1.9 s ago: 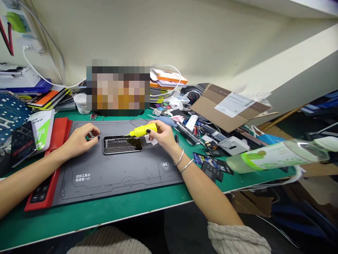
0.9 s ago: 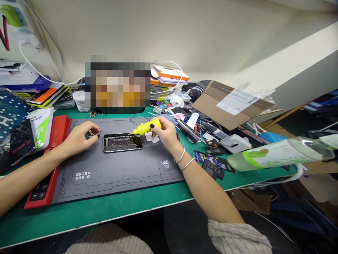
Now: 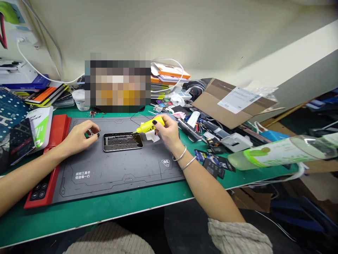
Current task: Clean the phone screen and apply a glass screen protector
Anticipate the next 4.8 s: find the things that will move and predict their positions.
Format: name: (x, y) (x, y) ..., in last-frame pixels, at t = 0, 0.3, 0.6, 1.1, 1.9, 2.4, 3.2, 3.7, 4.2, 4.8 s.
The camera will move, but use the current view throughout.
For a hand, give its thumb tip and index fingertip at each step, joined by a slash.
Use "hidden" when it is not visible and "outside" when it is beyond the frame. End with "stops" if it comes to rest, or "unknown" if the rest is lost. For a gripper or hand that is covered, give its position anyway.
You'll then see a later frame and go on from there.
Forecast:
yellow squeeze bottle: (151, 125) (151, 125) (151, 125) (153, 126) (156, 125) (141, 129) (141, 129) (148, 120) (138, 132) (115, 164)
left hand: (97, 135)/(97, 134) (97, 135)/(97, 134) (96, 135)/(97, 134) (97, 135)/(98, 134) (96, 135)/(97, 134) (97, 136)/(98, 134) (97, 135)/(98, 134) (98, 135)/(98, 134) (105, 143)/(108, 133) (115, 176)/(120, 162)
right hand: (152, 121)/(155, 121) (153, 120)/(156, 121) (153, 120)/(156, 121) (155, 119)/(158, 121) (158, 119)/(160, 121) (143, 132)/(145, 125) (143, 131)/(146, 125) (156, 119)/(154, 119) (140, 145)/(137, 131) (121, 179)/(124, 162)

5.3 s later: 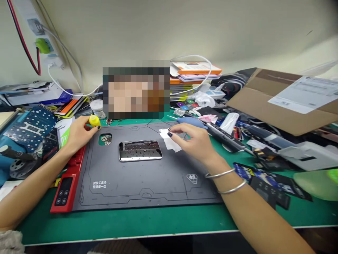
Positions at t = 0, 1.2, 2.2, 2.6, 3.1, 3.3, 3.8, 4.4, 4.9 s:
white cleaning wipe: (170, 140) (170, 140) (168, 136) (159, 147) (160, 146) (159, 146) (162, 142) (163, 140) (170, 139)
left hand: (97, 127)/(95, 121) (104, 132)/(100, 130) (116, 147)/(116, 144) stops
right hand: (174, 134)/(171, 135) (179, 136)/(177, 133) (175, 137)/(174, 137) (167, 142)/(166, 146) (168, 148)/(159, 142) (167, 145)/(161, 146) (172, 137)/(165, 139) (169, 135)/(170, 137) (175, 139)/(173, 123)

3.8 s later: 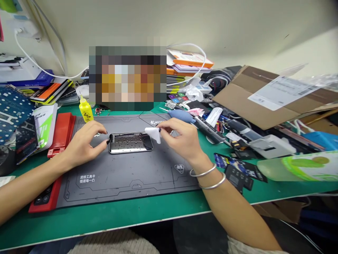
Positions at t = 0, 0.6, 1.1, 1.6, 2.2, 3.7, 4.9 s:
white cleaning wipe: (153, 134) (154, 132) (161, 130) (157, 128) (158, 126) (135, 142) (109, 150)
left hand: (106, 139)/(106, 136) (105, 139)/(106, 136) (105, 139)/(106, 136) (106, 139)/(107, 137) (106, 140)/(107, 137) (106, 140)/(107, 137) (101, 133)/(102, 130)
right hand: (163, 129)/(157, 131) (160, 126)/(161, 129) (166, 131)/(165, 115) (164, 127)/(163, 127) (166, 120)/(169, 123) (130, 168)/(129, 139) (97, 178)/(102, 143)

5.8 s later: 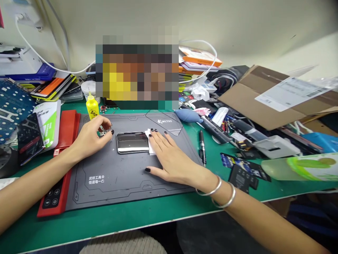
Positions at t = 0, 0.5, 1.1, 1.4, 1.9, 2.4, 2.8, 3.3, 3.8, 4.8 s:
white cleaning wipe: (152, 141) (121, 147) (125, 142) (134, 139) (153, 140) (127, 146) (117, 146) (150, 141) (120, 146) (125, 144)
left hand: (109, 132)/(109, 129) (111, 131)/(110, 129) (108, 131)/(108, 128) (108, 132)/(108, 129) (109, 132)/(108, 130) (110, 131)/(109, 130) (109, 132)/(109, 130) (111, 132)/(110, 130) (110, 134)/(110, 131) (124, 166)/(126, 139)
right hand: (145, 168)/(147, 138) (116, 180)/(116, 143) (119, 169)/(120, 136) (129, 166)/(129, 135) (146, 165)/(147, 136) (123, 179)/(123, 143) (114, 177)/(114, 142) (144, 170)/(144, 138) (113, 177)/(115, 141) (177, 101)/(188, 114)

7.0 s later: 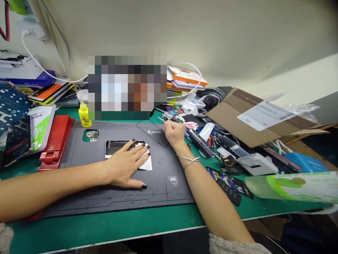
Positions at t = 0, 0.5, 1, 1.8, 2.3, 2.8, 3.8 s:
white cleaning wipe: (145, 157) (144, 154) (143, 151) (140, 152) (142, 154) (139, 150) (145, 158)

